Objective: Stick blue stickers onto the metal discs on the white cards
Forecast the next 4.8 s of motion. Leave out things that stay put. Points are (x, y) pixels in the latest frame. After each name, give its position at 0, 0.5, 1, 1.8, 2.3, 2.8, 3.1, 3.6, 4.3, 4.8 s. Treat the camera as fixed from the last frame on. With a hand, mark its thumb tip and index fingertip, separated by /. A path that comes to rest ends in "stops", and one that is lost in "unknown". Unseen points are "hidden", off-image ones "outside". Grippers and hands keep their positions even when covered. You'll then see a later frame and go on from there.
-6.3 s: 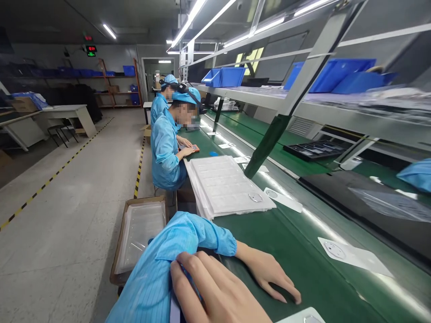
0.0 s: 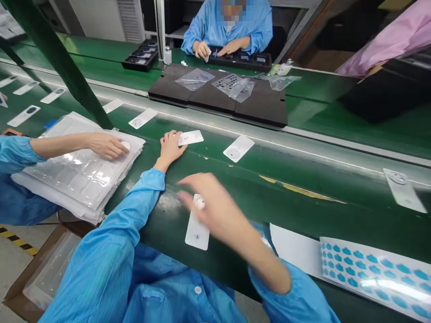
white card with metal disc: (198, 224) (198, 224) (198, 224) (198, 224) (198, 224) (217, 191) (248, 155) (261, 154) stops
white card with metal disc: (191, 137) (200, 138) (168, 166) stops
white card with metal disc: (238, 148) (238, 148) (238, 148) (261, 151) (184, 181) (177, 207) (196, 203) (210, 213) (207, 219) (206, 234)
black tweezers: hidden hidden (257, 197) (293, 198) (290, 194) (262, 170) (250, 160) (299, 207) (269, 226) (274, 226)
left hand: (185, 147)/(182, 136) (190, 138)/(187, 139) (165, 162)/(162, 158) (253, 161)/(249, 147) (184, 168)/(181, 158) (175, 193)/(177, 179) (186, 198)/(192, 181) (238, 184)/(245, 176) (212, 218)/(221, 196) (207, 226)/(212, 212)

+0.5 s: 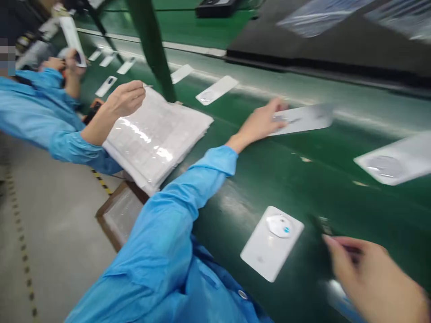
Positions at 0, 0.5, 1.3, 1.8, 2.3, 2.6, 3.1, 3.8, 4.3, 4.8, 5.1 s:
white card with metal disc: (272, 243) (272, 243) (272, 243) (272, 243) (312, 209) (430, 168) outside stops
white card with metal disc: (301, 118) (236, 155) stops
white card with metal disc: (397, 160) (397, 160) outside (263, 184) (239, 210) (268, 214) (284, 233) (276, 237) (270, 254) (272, 255) (273, 256)
black tweezers: hidden outside outside outside outside (430, 179) outside outside outside (356, 254) (355, 253)
left hand: (285, 118)/(274, 118) (238, 151)/(231, 143) (424, 179)/(427, 149) (276, 169)/(268, 150) (243, 196)/(248, 177) (256, 205)/(274, 186) (370, 214)/(393, 205) (290, 243)/(319, 220) (278, 248)/(290, 233) (281, 244)/(289, 231) (283, 246)/(290, 231)

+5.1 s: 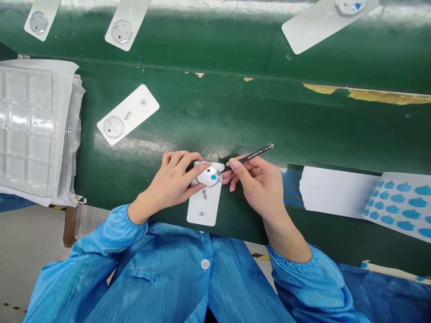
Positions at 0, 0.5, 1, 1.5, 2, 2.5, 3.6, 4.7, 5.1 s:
white card with metal disc: (205, 194) (205, 194) (204, 191) (204, 192) (205, 191) (220, 184) (301, 20) stops
white card with metal disc: (127, 22) (127, 22) (127, 22) (127, 22) (127, 22) (127, 22) (184, 9) (207, 193) (207, 198)
black tweezers: (246, 159) (246, 159) (249, 158) (249, 158) (262, 158) (250, 167) (288, 160) (289, 181) (305, 177)
left hand: (205, 184)/(207, 166) (205, 184)/(208, 167) (204, 183)/(204, 172) (204, 184)/(204, 173) (204, 182)/(209, 159) (231, 180)/(221, 161) outside (220, 179)/(230, 163) (206, 193)/(217, 170)
right hand: (229, 160)/(228, 165) (228, 160)/(227, 165) (231, 160)/(228, 165) (229, 160)/(228, 165) (243, 158)/(239, 164) (230, 175)/(229, 179) (280, 159)/(259, 154) (279, 183)/(265, 187) (287, 176)/(270, 183)

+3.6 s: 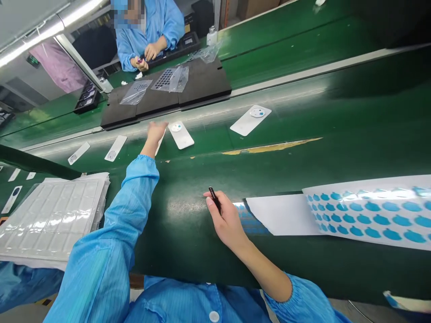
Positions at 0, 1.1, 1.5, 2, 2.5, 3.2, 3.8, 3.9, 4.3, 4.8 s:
white card with metal disc: (160, 141) (189, 233) (191, 238) (189, 239) (188, 238) (188, 240) (176, 236) (173, 234) (162, 222) (162, 221)
black tweezers: (215, 199) (239, 214) (238, 208) (207, 205) (205, 205) (214, 203) (197, 215) (198, 214) (189, 216) (187, 214)
left hand: (173, 122)/(162, 123) (193, 221)/(198, 208) (192, 237)/(194, 215) (193, 240)/(193, 217) (194, 240)/(195, 217) (192, 238)/(193, 217) (189, 230)/(183, 213) (187, 227)/(181, 208) (172, 205)/(176, 204) (169, 203)/(171, 199)
right hand: (207, 200)/(202, 199) (231, 216)/(230, 223) (227, 210)/(227, 218) (196, 208)/(203, 215) (195, 207)/(202, 215) (204, 203)/(207, 210) (182, 221)/(194, 229) (183, 218)/(193, 225) (180, 222)/(180, 225) (177, 219)/(177, 220)

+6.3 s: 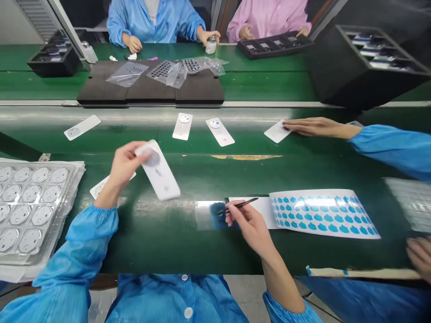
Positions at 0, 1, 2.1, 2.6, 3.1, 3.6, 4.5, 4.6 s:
white card with metal disc: (158, 170) (180, 238) (180, 237) (177, 227) (179, 232) (174, 229) (165, 152) (167, 132)
black tweezers: (239, 205) (201, 205) (198, 205) (198, 211) (198, 214) (194, 215) (188, 150) (187, 134)
left hand: (153, 155)/(150, 149) (177, 236)/(181, 215) (178, 236)/(182, 216) (183, 229)/(177, 214) (188, 227)/(181, 217) (184, 219)/(176, 215) (126, 161)/(123, 153) (122, 148)/(114, 138)
right hand: (232, 206)/(227, 208) (193, 207)/(196, 214) (188, 209)/(191, 214) (192, 217)/(188, 215) (185, 218)/(191, 225) (183, 222)/(182, 222) (179, 153)/(186, 160) (181, 138)/(186, 143)

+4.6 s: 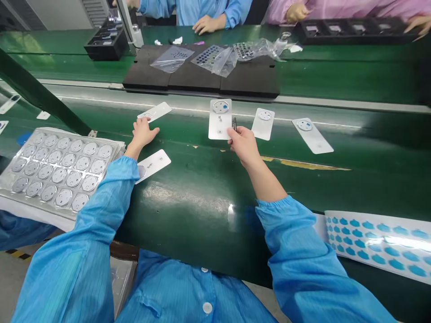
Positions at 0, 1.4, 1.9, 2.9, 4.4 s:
white card with metal disc: (220, 119) (233, 131) stops
white card with metal disc: (155, 112) (206, 235) (207, 237) (207, 238) (210, 232)
black tweezers: (234, 126) (278, 201) (236, 209) (236, 212) (226, 219)
left hand: (158, 132)/(152, 121) (209, 221)/(215, 206) (206, 231)/(210, 209) (204, 227)/(210, 205) (216, 216)/(204, 206)
right hand: (226, 129)/(230, 136) (270, 199)/(269, 204) (226, 206)/(226, 213) (227, 210)/(226, 213) (214, 221)/(212, 227)

